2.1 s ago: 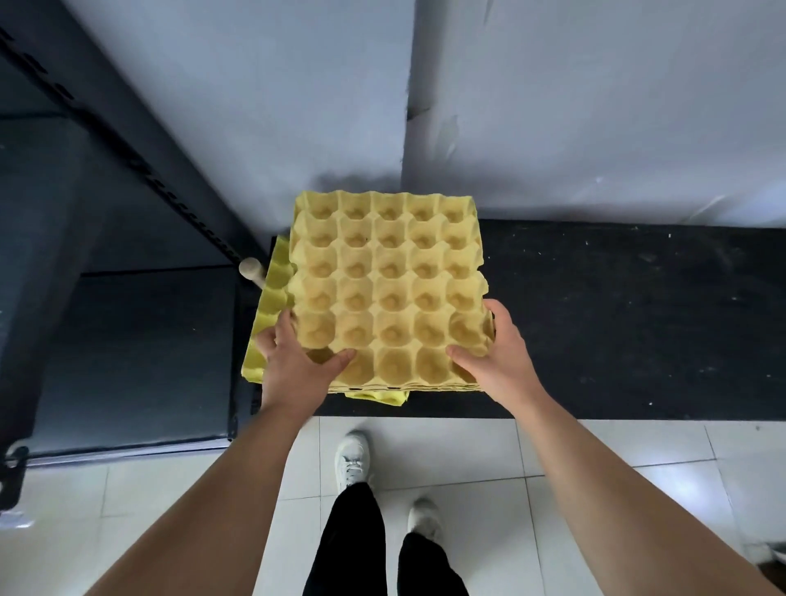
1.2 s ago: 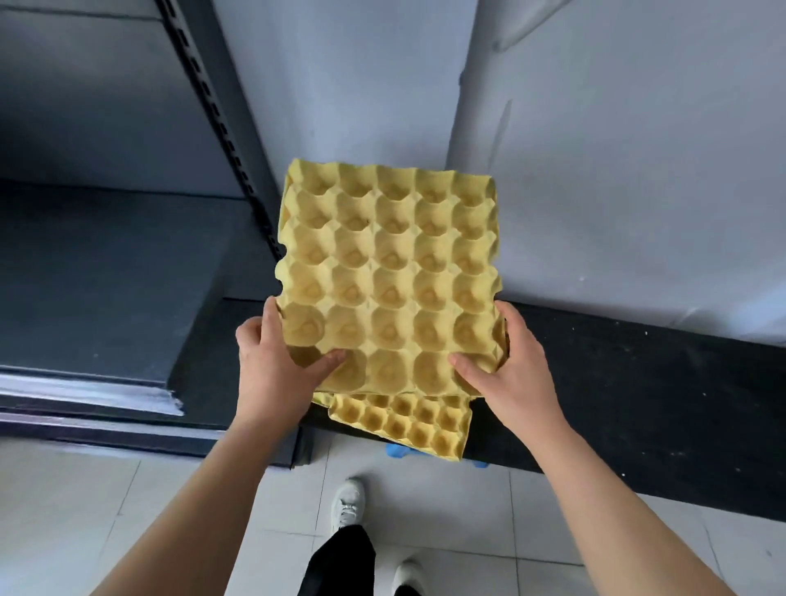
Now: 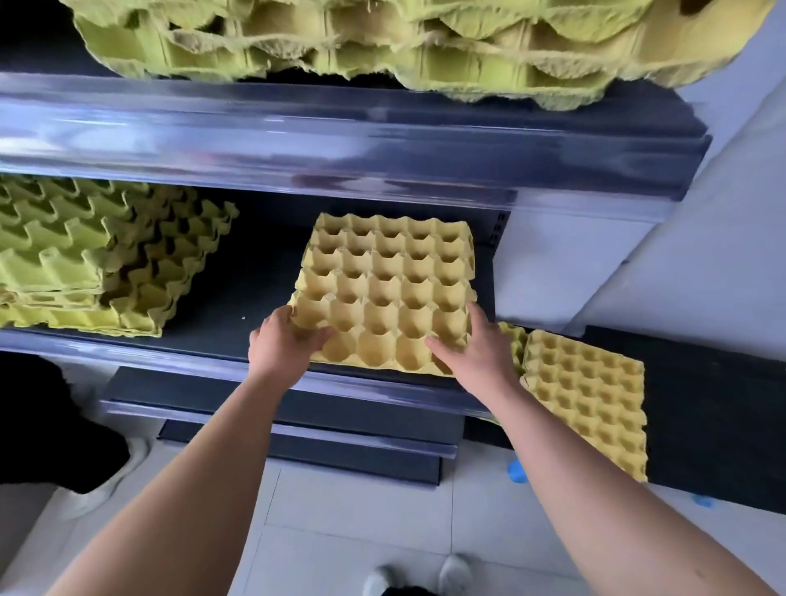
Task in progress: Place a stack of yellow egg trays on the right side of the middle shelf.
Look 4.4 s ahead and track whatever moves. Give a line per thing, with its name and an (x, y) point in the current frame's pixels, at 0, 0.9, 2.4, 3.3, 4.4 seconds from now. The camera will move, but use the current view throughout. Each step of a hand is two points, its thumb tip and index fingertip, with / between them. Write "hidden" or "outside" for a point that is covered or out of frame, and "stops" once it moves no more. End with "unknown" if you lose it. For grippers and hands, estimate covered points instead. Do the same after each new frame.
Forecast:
pale yellow egg tray stack: (384, 292) (429, 309) stops
orange-yellow egg tray stack: (586, 396) (586, 396) (584, 397) (647, 365) (360, 281)
left hand: (331, 327)/(301, 317) (538, 397)/(527, 369) (572, 419)/(536, 386) (676, 435)/(601, 381) (296, 330)/(267, 311)
right hand: (424, 335)/(469, 302) (613, 406)/(622, 386) (628, 443)/(658, 416) (776, 449)/outside (396, 339)/(450, 291)

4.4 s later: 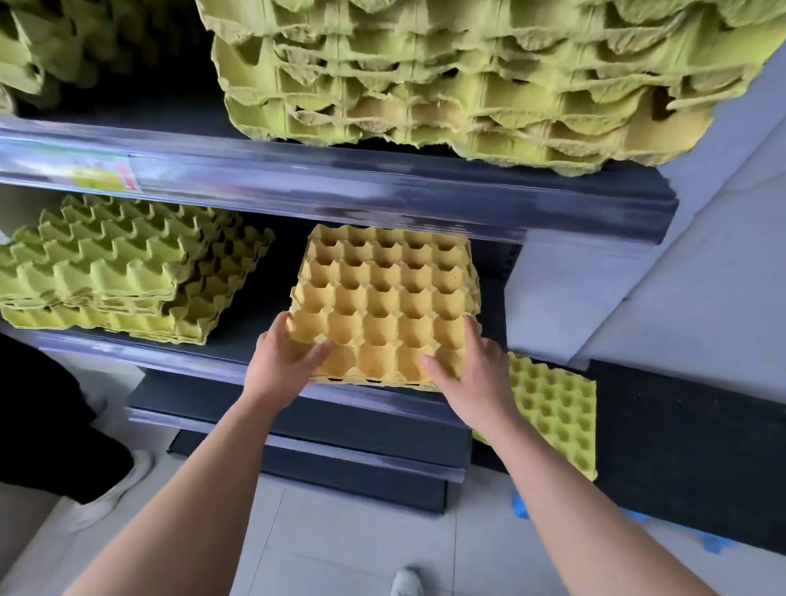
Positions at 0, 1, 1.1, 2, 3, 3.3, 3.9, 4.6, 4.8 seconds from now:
orange-yellow egg tray stack: (384, 304) (318, 294) stops
lime-yellow egg tray stack: (549, 412) (549, 412) (549, 412) (549, 412) (539, 406) (552, 407) (628, 391) (599, 378) (528, 347)
left hand: (338, 339)/(310, 323) (368, 339)/(360, 311) (400, 348)/(395, 319) (604, 425)/(585, 401) (522, 425)/(489, 392) (535, 424)/(508, 387) (615, 406)/(574, 366) (593, 424)/(532, 377) (510, 397)/(454, 354)
right hand: (424, 352)/(470, 313) (465, 371)/(485, 346) (491, 390)/(511, 367) (678, 449)/(684, 429) (576, 439)/(592, 422) (585, 433)/(607, 415) (681, 427)/(712, 408) (710, 439)/(722, 398) (621, 420)/(640, 369)

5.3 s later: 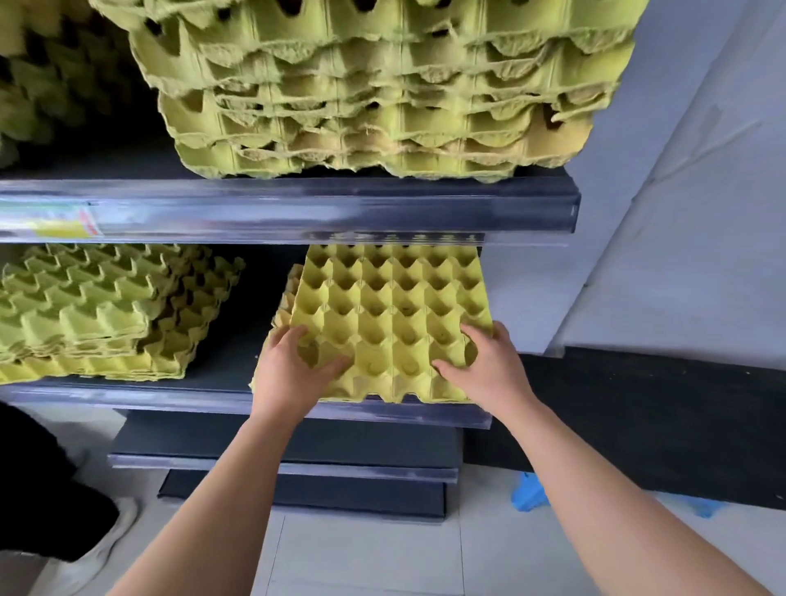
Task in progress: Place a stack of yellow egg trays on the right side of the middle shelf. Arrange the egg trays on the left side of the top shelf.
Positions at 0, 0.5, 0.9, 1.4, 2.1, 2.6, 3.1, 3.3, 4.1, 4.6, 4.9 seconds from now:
tall yellow and tan egg tray stack: (59, 74) (59, 74) (59, 74) (59, 74) (59, 74) (148, 99) (194, 74) (207, 95) (197, 97) (185, 82) (185, 92)
left hand: (347, 354)/(304, 321) (341, 358)/(310, 342) (324, 347)/(302, 325) (110, 308)/(94, 273) outside outside outside outside outside outside outside
right hand: (433, 363)/(463, 324) (418, 356)/(443, 325) (408, 348)/(415, 321) (178, 311)/(194, 281) outside outside outside outside outside outside outside

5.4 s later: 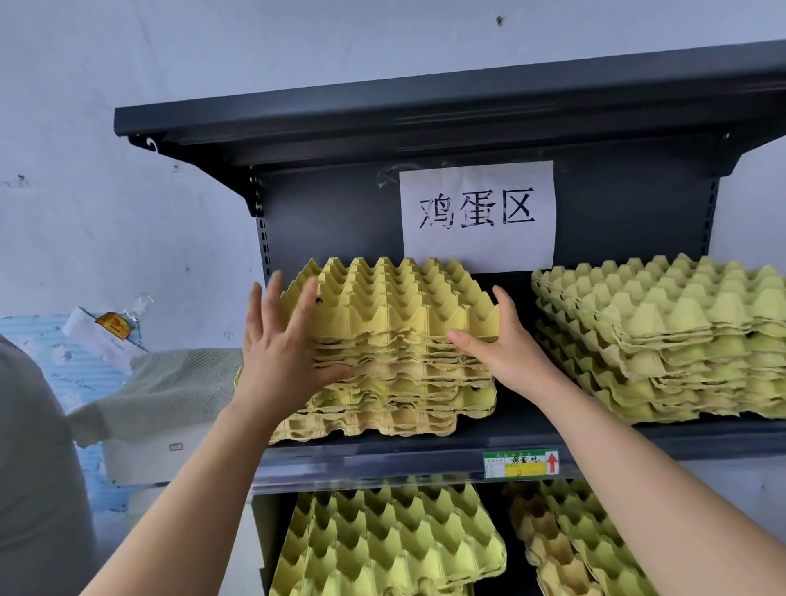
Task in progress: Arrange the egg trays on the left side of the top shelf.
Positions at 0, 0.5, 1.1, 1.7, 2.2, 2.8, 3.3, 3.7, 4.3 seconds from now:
tall yellow and tan egg tray stack: (383, 344) (383, 345) (376, 332) (351, 326) (353, 348) (355, 340) (384, 342) (382, 341) (380, 351)
left hand: (358, 369)/(310, 279) (347, 372)/(286, 303) (334, 350)/(268, 279) (298, 352)/(230, 281) (302, 374)/(239, 306) (305, 354)/(237, 287) (345, 356)/(276, 290) (340, 357)/(273, 289) (341, 378)/(275, 316)
right hand: (449, 330)/(493, 281) (451, 324)/(485, 287) (450, 301)/(483, 270) (421, 301)/(456, 266) (410, 323)/(445, 292) (422, 300)/(452, 273) (460, 309)/(480, 283) (456, 314)/(478, 288) (450, 334)/(485, 299)

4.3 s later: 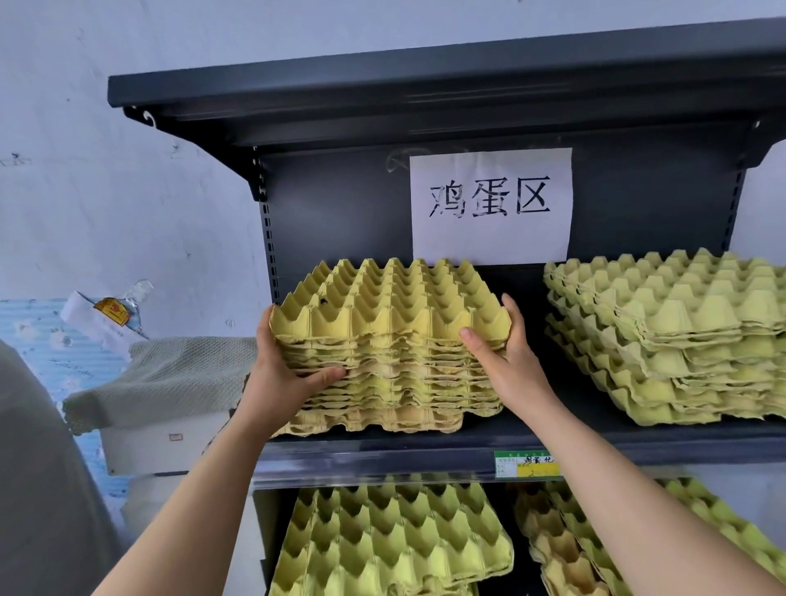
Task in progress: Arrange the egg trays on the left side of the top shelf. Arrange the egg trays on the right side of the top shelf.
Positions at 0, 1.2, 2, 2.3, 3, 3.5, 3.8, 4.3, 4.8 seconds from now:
tall yellow and tan egg tray stack: (388, 344) (370, 350) (385, 363) (385, 376) (382, 372) (381, 358) (379, 357) (320, 352) (320, 352)
tall pale green-yellow egg tray stack: (675, 334) (675, 334) (675, 334) (675, 334) (675, 334) (675, 334) (675, 334) (675, 334) (666, 347)
left hand: (348, 372)/(280, 305) (310, 375)/(257, 326) (317, 281)/(304, 273) (326, 274)/(320, 272) (323, 277)/(323, 281) (336, 353)/(334, 296) (340, 324)/(327, 286) (570, 324)/(549, 288) (715, 347)/(647, 281)
right hand: (464, 328)/(500, 292) (421, 328)/(440, 305) (389, 274)/(408, 266) (394, 273)/(401, 265) (393, 286)/(399, 273) (358, 328)/(372, 297) (370, 322)/(383, 288) (642, 324)/(639, 296) outside

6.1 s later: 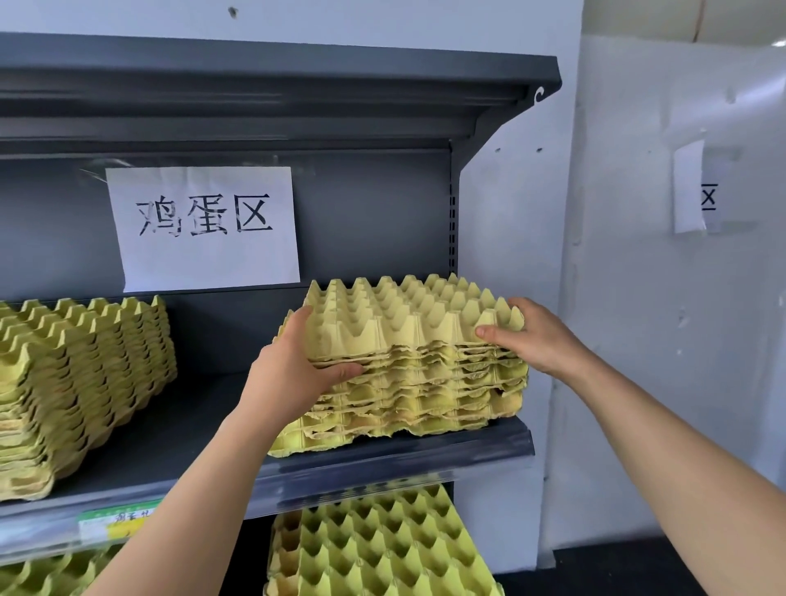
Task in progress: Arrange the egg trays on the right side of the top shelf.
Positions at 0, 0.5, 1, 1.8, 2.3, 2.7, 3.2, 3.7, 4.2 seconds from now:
tall pale green-yellow egg tray stack: (408, 362) (400, 352) (387, 350) (386, 362) (391, 359) (387, 359) (401, 364) (388, 361) (395, 359)
left hand: (364, 366)/(313, 299) (340, 340)/(300, 281) (313, 350)/(276, 289) (322, 376)/(279, 323) (312, 357)/(271, 306) (304, 353)/(260, 299) (361, 362)/(313, 297) (363, 354)/(302, 313) (352, 339)/(307, 305)
right hand: (476, 329)/(500, 300) (466, 302)/(480, 288) (445, 303)/(472, 274) (433, 327)/(461, 312) (440, 313)/(457, 292) (434, 308)/(458, 281) (479, 328)/(501, 306) (478, 332)/(495, 297) (479, 311)/(489, 290)

